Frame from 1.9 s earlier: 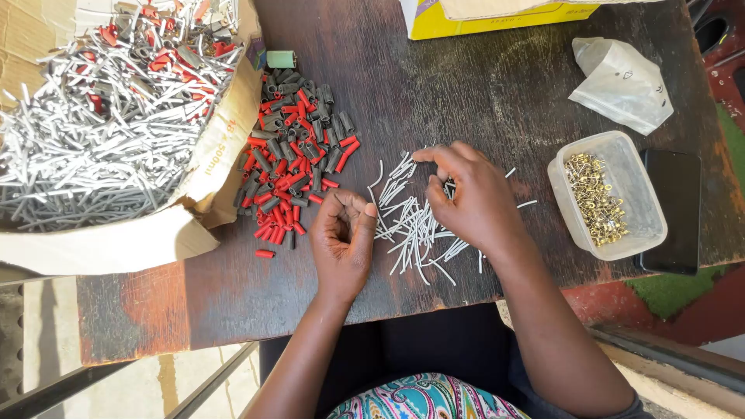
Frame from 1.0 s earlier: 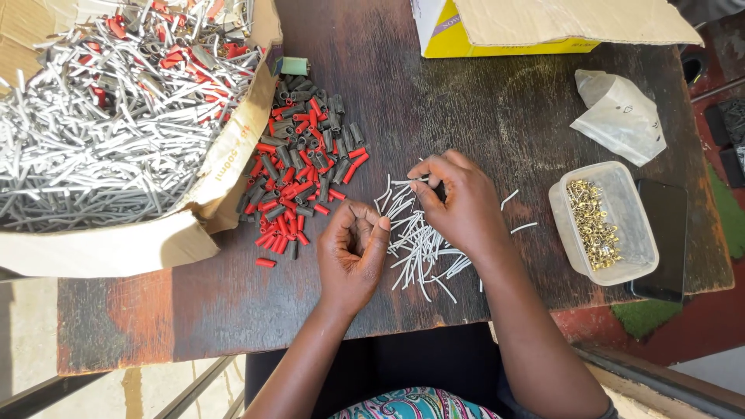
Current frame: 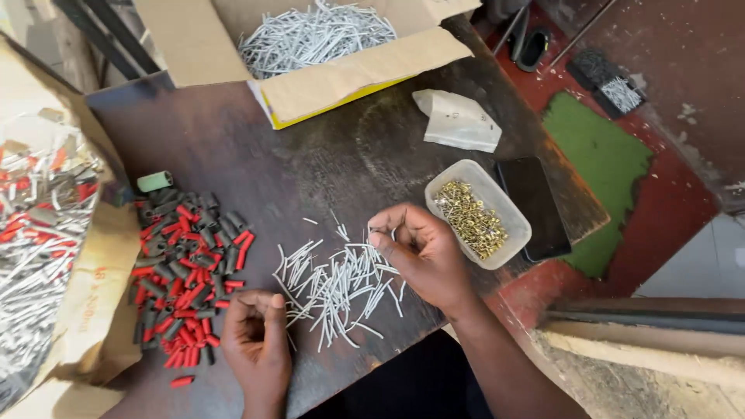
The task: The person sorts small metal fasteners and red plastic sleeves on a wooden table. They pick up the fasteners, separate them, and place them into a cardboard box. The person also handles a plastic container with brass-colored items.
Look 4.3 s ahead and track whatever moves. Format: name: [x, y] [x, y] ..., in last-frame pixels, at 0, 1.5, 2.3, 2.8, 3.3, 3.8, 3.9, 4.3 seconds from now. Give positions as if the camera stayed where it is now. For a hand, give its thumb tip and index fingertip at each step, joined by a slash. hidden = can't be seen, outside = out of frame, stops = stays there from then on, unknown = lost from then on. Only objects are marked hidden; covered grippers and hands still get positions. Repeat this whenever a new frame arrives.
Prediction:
tiny brass fastener: [372, 230] hidden hidden hidden hidden [404, 258] hidden hidden
left hand: [275, 298]/[273, 306] [282, 307]/[270, 350] [187, 336]/[184, 341] [180, 334]/[168, 338] [213, 384]/[265, 279] [319, 358]/[282, 289] [345, 342]/[293, 290] [355, 335]/[316, 288]
right hand: [374, 237]/[372, 227] [346, 283]/[335, 273] [372, 267]/[361, 259] [378, 256]/[357, 259] [346, 279]/[299, 288] [429, 239]/[387, 230] [482, 211]/[450, 202] [429, 245]/[425, 232]

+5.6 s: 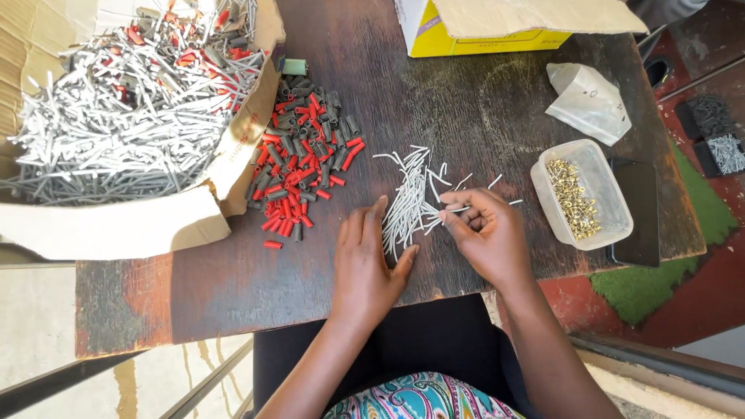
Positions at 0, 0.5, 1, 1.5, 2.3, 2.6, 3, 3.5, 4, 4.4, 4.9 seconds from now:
pile of thin white wire pieces: [413, 204] [418, 199] [423, 179] [412, 168] [412, 168] [412, 168] [403, 179] stops
bundle of white wire pieces: hidden [388, 219] [394, 205] [403, 191] [337, 221] [337, 226] [346, 228] [384, 220] [387, 213] [348, 218] [343, 222]
left hand: [415, 252]/[387, 198] [392, 221]/[383, 218] [395, 199]/[406, 192] [407, 185]/[421, 190] [328, 191]/[340, 197] [329, 199]/[344, 197] [334, 206]/[354, 194] [377, 200]/[397, 182] [372, 194]/[391, 184] [334, 189]/[356, 186] [315, 187]/[348, 207]
right hand: [447, 218]/[444, 200] [440, 199]/[435, 190] [425, 203]/[419, 192] [416, 192]/[413, 179] [393, 256]/[397, 260] [411, 199]/[429, 187] [418, 206]/[417, 183] [434, 181]/[435, 166] [437, 198]/[418, 177] [447, 246]/[451, 218] [436, 227]/[441, 201]

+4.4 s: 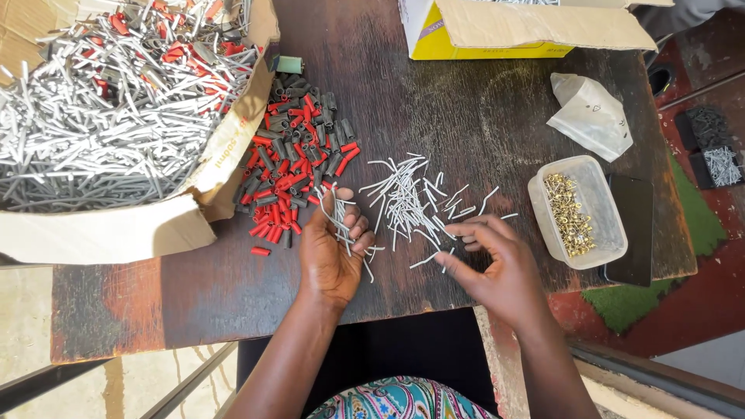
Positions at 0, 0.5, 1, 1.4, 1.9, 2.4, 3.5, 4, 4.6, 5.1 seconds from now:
bundle of white wire pieces: [342, 223] [337, 229] [352, 237] [375, 240] [376, 240] [344, 234] [358, 230] [298, 236] [321, 244] [323, 247]
left hand: [329, 193]/[351, 190] [309, 192]/[343, 214] [331, 198]/[355, 233] [356, 207]/[393, 201] [355, 213]/[383, 207] [330, 206]/[347, 206] [339, 201]/[359, 203] [276, 201]/[293, 202] [298, 219]/[324, 204] [304, 224]/[328, 217]
right hand: [443, 259]/[448, 230] [432, 237]/[439, 211] [432, 226]/[439, 223] [434, 229]/[433, 221] [452, 223]/[445, 209] [450, 250]/[451, 245] [399, 239]/[400, 226] [361, 279]/[364, 262] [338, 239]/[334, 228] [327, 186]/[329, 184]

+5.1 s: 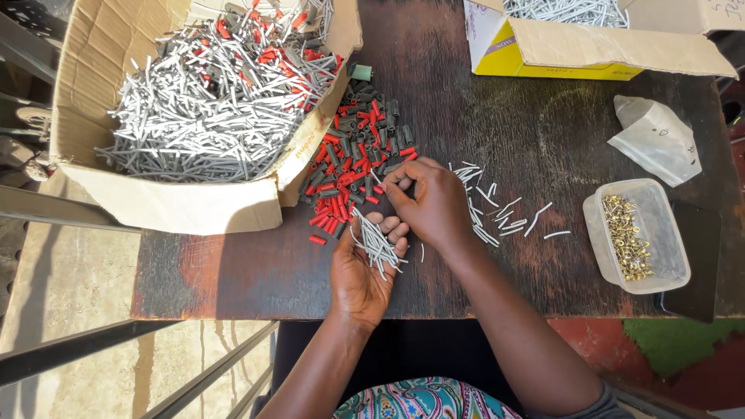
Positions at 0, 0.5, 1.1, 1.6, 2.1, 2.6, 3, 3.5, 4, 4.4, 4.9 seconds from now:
bundle of white wire pieces: [375, 243] [380, 247] [380, 250] [380, 248] [382, 247] [380, 245] [381, 246] [390, 248] [575, 75] hidden hidden
small bunch of white wire pieces: hidden hidden hidden [465, 203] [508, 192] [516, 194] [520, 205] [526, 215] [715, 127] hidden hidden
left hand: [359, 220]/[381, 216] [361, 221]/[384, 220] [362, 223]/[383, 223] [365, 221]/[384, 224] [371, 224]/[389, 220] [368, 219]/[386, 221] [368, 219]/[384, 222] [378, 224]/[390, 224] [573, 27]/[597, 38] outside [441, 172]/[456, 162]
right hand: [387, 185]/[389, 183] [372, 190]/[380, 185] [423, 202]/[416, 196] [457, 208]/[454, 199] [518, 183]/[514, 174] [534, 179]/[518, 164] [566, 177]/[528, 157] [571, 189]/[536, 170] outside outside [519, 215]/[514, 201]

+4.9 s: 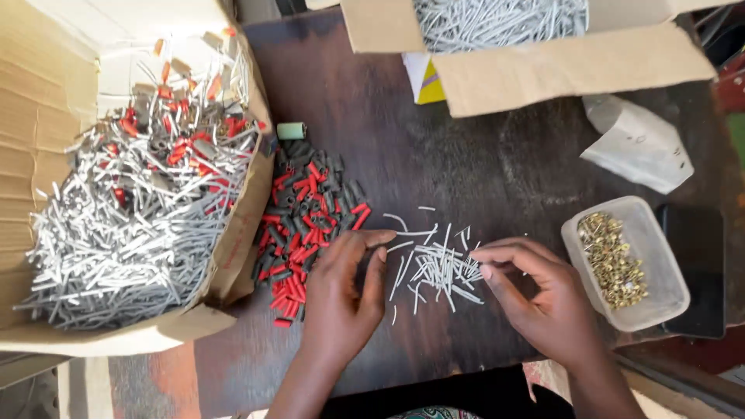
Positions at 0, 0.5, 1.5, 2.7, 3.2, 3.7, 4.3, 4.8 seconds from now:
pile of thin white wire pieces: [442, 267] [442, 267] [442, 267] [427, 277] [433, 282] stops
bundle of white wire pieces: hidden hidden hidden hidden [403, 281] [405, 280] [389, 262] [408, 268]
left hand: [381, 253]/[396, 238] [394, 252]/[398, 219] [396, 254]/[393, 250] [425, 308]/[402, 266] [411, 284]/[402, 280] [410, 289]/[399, 287] [388, 256]/[392, 254] [412, 266]/[423, 238]
right hand: [481, 273]/[473, 258] [421, 238]/[419, 236] [441, 302]/[451, 292] [435, 291]/[429, 267] [448, 275]/[443, 262] [490, 258]/[478, 246] [482, 261]/[469, 250] [451, 272]/[446, 259]

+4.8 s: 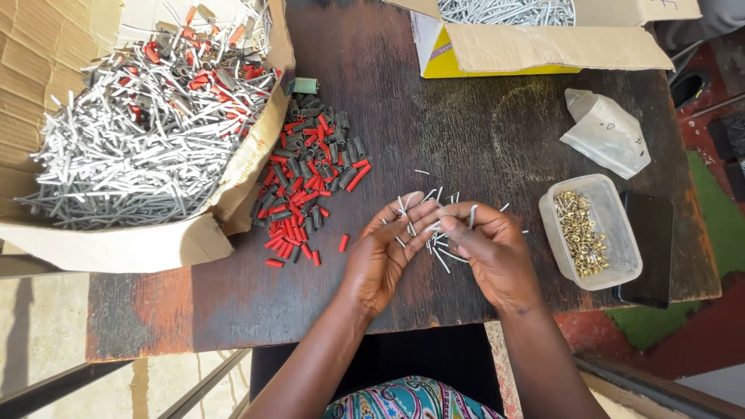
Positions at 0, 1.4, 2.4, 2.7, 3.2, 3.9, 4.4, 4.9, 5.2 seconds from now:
bundle of white wire pieces: [404, 221] [346, 272] [390, 234] [357, 236] [382, 247] [346, 249] [358, 245] stops
left hand: [409, 218]/[420, 196] [333, 246]/[348, 245] [395, 241]/[388, 239] [387, 234]/[384, 234] [388, 233]/[396, 221] [329, 208]/[343, 238] [336, 214]/[368, 205] [334, 209]/[373, 197] [326, 212]/[368, 199]
right hand: [445, 221]/[441, 212] [357, 253]/[344, 238] [416, 248]/[424, 224] [420, 241]/[422, 236] [448, 226]/[450, 222] [410, 260]/[400, 246] [402, 242]/[402, 241] [412, 247]/[411, 235] [415, 242]/[417, 238]

